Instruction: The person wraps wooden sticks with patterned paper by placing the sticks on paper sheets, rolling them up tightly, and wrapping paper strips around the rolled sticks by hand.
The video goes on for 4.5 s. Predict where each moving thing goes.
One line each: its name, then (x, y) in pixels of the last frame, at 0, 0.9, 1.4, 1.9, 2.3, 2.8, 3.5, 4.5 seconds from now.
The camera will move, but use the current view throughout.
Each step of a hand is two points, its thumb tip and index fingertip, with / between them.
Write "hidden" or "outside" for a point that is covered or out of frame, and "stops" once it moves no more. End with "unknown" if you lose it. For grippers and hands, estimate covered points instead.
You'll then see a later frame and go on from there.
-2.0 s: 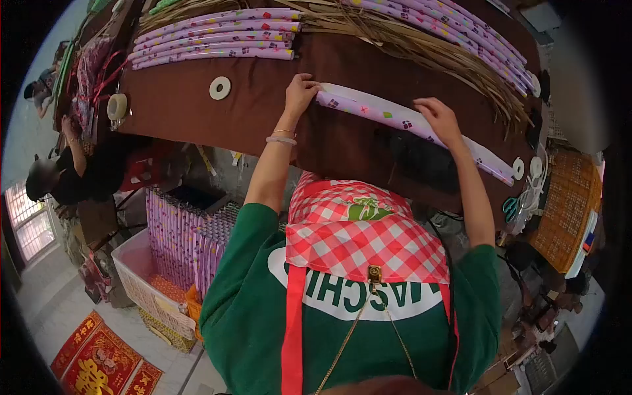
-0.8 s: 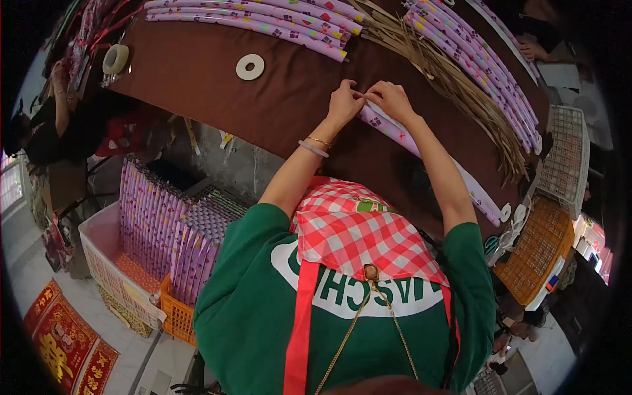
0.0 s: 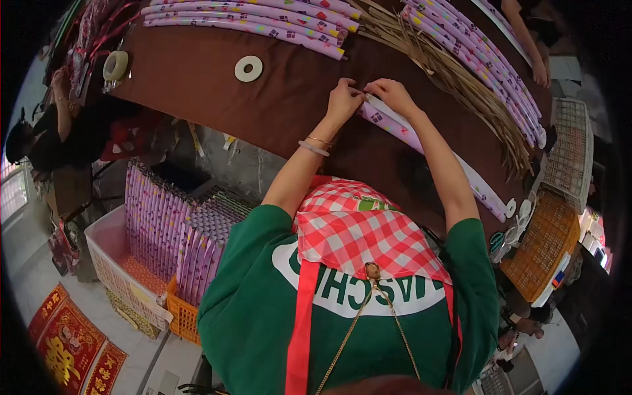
purple patterned paper rolled around a stick: (437, 151) (440, 151) (439, 152) (440, 154) (441, 158) (465, 148) (443, 154) (457, 168)
left hand: (364, 96)/(361, 94) (362, 94)/(351, 81) (363, 96)/(360, 86) (374, 115)/(385, 107) (368, 119)/(376, 110) (391, 82)/(394, 79) (359, 111)/(363, 107) (387, 137)/(398, 121)
right hand: (369, 88)/(368, 89) (375, 123)/(379, 108) (373, 128)/(379, 112) (373, 131)/(381, 113) (476, 199)/(480, 191) (486, 187)/(494, 181) (470, 191)/(479, 183) (470, 192)/(477, 186)

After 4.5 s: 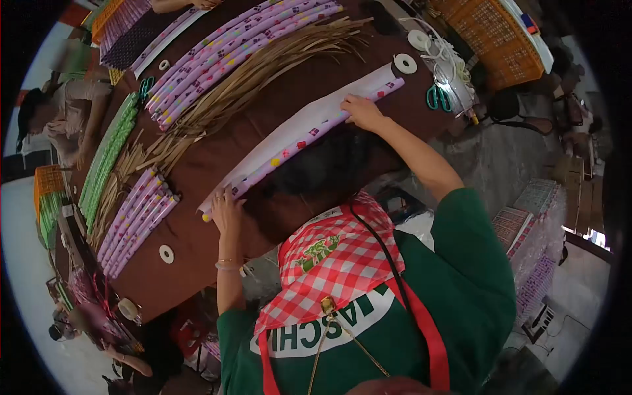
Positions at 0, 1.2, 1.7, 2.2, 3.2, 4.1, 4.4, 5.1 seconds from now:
purple patterned paper rolled around a stick: (304, 135) (294, 142) (298, 147) (298, 147) (298, 145) (298, 148) (295, 150) (300, 143)
left hand: (241, 200)/(228, 187) (237, 194)/(233, 189) (246, 195)/(233, 188) (244, 193)/(236, 186) (245, 192)/(236, 184) (264, 199)/(258, 187) (267, 195)/(262, 184) (194, 108)/(189, 97)
right hand: (349, 120)/(345, 109) (350, 116)/(347, 104) (350, 117)/(348, 106) (352, 118)/(348, 107) (359, 106)/(357, 99) (295, 98)/(293, 92) (251, 102)/(248, 96) (237, 55)/(240, 50)

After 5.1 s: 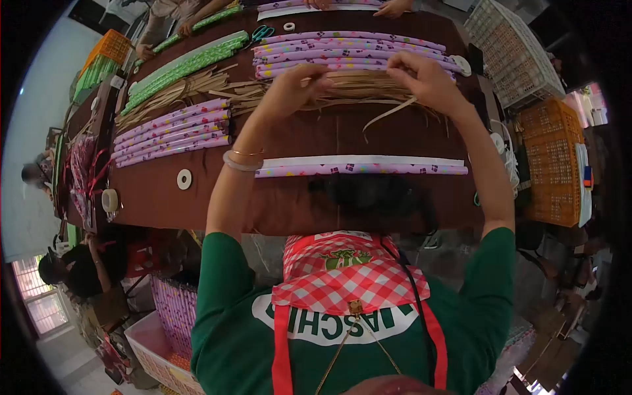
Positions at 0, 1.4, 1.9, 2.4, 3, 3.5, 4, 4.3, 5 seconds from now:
long thin brown strip: (357, 73) (360, 94) (362, 113) (362, 136) (352, 147) (346, 150) (354, 158) (363, 164) (361, 162)
left hand: (328, 81)/(327, 70) (237, 119)/(239, 120) (219, 126)/(222, 129) (219, 143)/(220, 147) (229, 153)/(232, 157) (219, 163)/(223, 165) (221, 168)/(223, 172) (224, 170)/(226, 174) (242, 161)/(242, 165)
right hand: (392, 73)/(394, 70) (478, 102)/(474, 105) (501, 128)/(497, 136) (483, 144)/(478, 149) (482, 152)/(477, 155) (481, 144)/(478, 144) (476, 160)/(474, 158) (474, 166)/(472, 166) (468, 164)/(468, 165)

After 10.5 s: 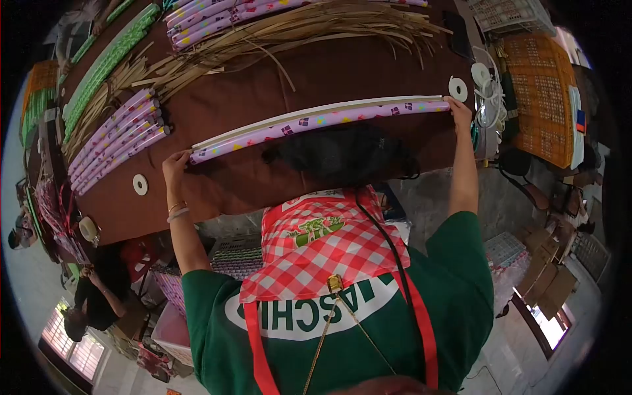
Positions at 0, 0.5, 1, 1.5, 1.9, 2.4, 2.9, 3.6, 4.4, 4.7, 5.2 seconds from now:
long thin brown strip: (313, 113) (313, 113) (308, 115) (300, 115) stops
right hand: (446, 98)/(446, 96) (445, 98)/(447, 100) (441, 90)/(444, 89) (322, 108)/(322, 105) (320, 111)/(320, 106) (319, 111)/(318, 105) (318, 113)/(318, 108) (315, 113)/(316, 107) (316, 108)/(319, 106) stops

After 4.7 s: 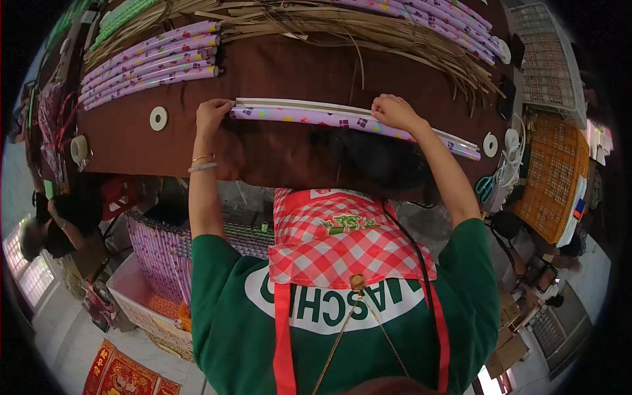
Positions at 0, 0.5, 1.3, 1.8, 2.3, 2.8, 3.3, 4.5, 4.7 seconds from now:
right hand: (377, 113)/(378, 112) (377, 112)/(377, 112) (376, 116)/(378, 114) (375, 116)/(377, 113) (374, 116)/(378, 112) (377, 116)/(385, 111) (400, 117)/(404, 113) (423, 122)/(424, 120) (388, 110)/(384, 104)

